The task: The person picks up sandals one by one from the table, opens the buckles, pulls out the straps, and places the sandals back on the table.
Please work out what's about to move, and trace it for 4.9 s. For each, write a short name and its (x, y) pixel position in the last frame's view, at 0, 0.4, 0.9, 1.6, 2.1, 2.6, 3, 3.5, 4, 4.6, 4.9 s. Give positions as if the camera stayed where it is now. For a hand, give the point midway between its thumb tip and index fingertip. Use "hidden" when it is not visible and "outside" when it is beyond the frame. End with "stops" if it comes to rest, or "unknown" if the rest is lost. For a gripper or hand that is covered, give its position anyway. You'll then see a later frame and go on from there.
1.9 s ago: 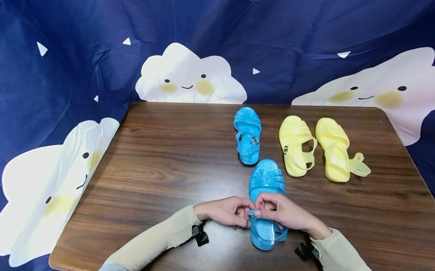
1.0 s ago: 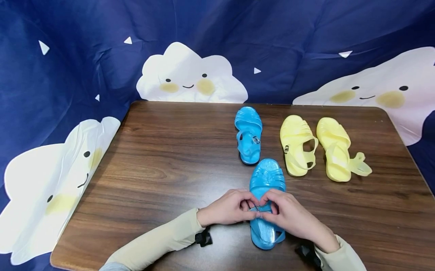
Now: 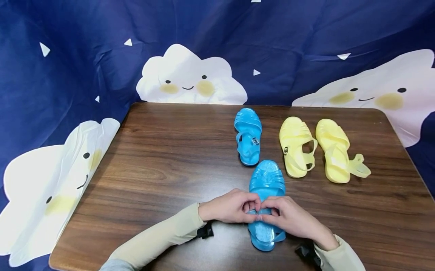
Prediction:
left hand: (263, 215) (262, 215) (260, 215) (258, 214) (258, 213) (257, 213) stops
right hand: (262, 215) (262, 215) (261, 216) (260, 215) (263, 215) (268, 214) (270, 212) (271, 206) (272, 197) (266, 208) (262, 210)

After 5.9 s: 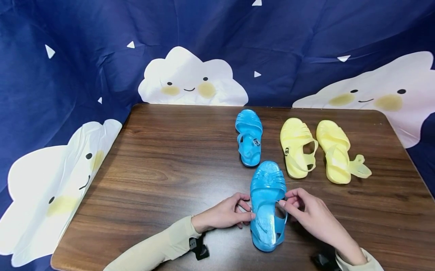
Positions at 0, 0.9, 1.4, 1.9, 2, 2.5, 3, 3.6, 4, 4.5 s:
blue jelly sandal: (267, 205) (267, 205) (268, 210) (269, 210) (269, 210) (265, 196) (249, 173) (221, 147) (213, 139) hidden
left hand: (258, 208) (261, 210) (261, 214) (261, 216) (261, 216) (255, 205) (239, 185) (217, 160) (211, 151) unknown
right hand: (287, 199) (276, 216) (277, 220) (277, 219) (277, 219) (272, 208) (256, 189) (232, 166) (225, 156) unknown

